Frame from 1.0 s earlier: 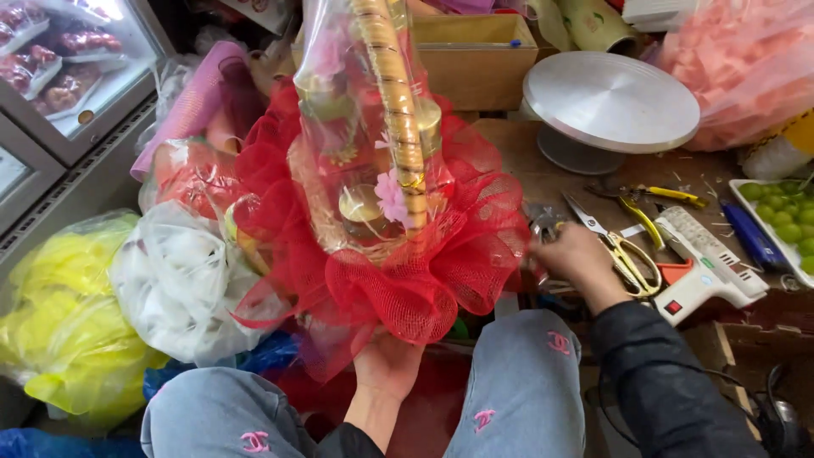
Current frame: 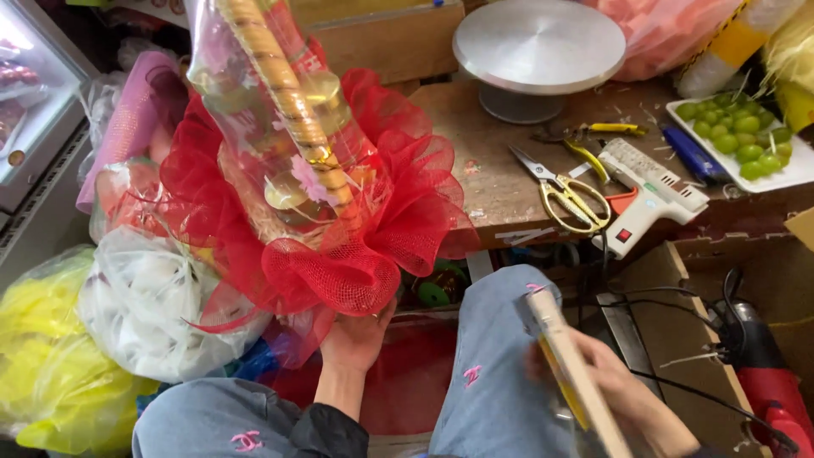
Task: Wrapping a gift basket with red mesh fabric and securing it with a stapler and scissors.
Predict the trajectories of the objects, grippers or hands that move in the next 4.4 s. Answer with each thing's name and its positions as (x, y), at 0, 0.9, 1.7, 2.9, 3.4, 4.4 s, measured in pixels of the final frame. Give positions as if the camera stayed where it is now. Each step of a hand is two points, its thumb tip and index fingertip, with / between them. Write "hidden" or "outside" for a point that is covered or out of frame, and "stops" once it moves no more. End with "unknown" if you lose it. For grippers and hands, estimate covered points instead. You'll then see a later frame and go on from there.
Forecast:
gift basket wrapped in red mesh: (305, 165) (309, 173) (315, 172) (315, 172) (333, 170) (358, 155)
long metal stapler: (570, 369) (432, 336) (424, 331) (427, 334) (433, 344) (398, 339)
left hand: (330, 286)/(349, 271) (349, 309)/(361, 296) (460, 350)/(433, 343) (369, 319)/(364, 319) (370, 276)/(355, 270) (420, 353)/(406, 344)
right hand: (551, 364)/(548, 344) (394, 318)/(403, 322) (389, 311)/(399, 316) (381, 315)/(398, 313) (395, 332)/(407, 337) (370, 316)/(381, 323)

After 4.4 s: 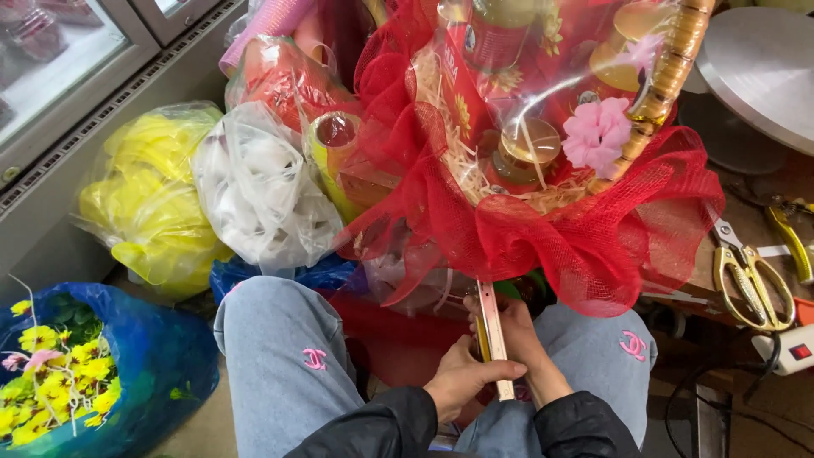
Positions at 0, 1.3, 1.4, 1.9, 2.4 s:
gift basket wrapped in red mesh: (534, 127) (567, 138) (566, 138) (564, 141) (556, 128)
long metal stapler: (492, 337) (519, 343) (519, 342) (486, 335) (487, 331)
left hand: (523, 368)/(496, 345) (497, 263)/(480, 241) (495, 253)/(480, 233) (483, 251)/(470, 265) (524, 371)/(503, 351)
right hand: (467, 299)/(475, 311) (493, 302)/(501, 310) (491, 302)/(499, 311) (467, 292)/(475, 304) (470, 293)/(474, 302)

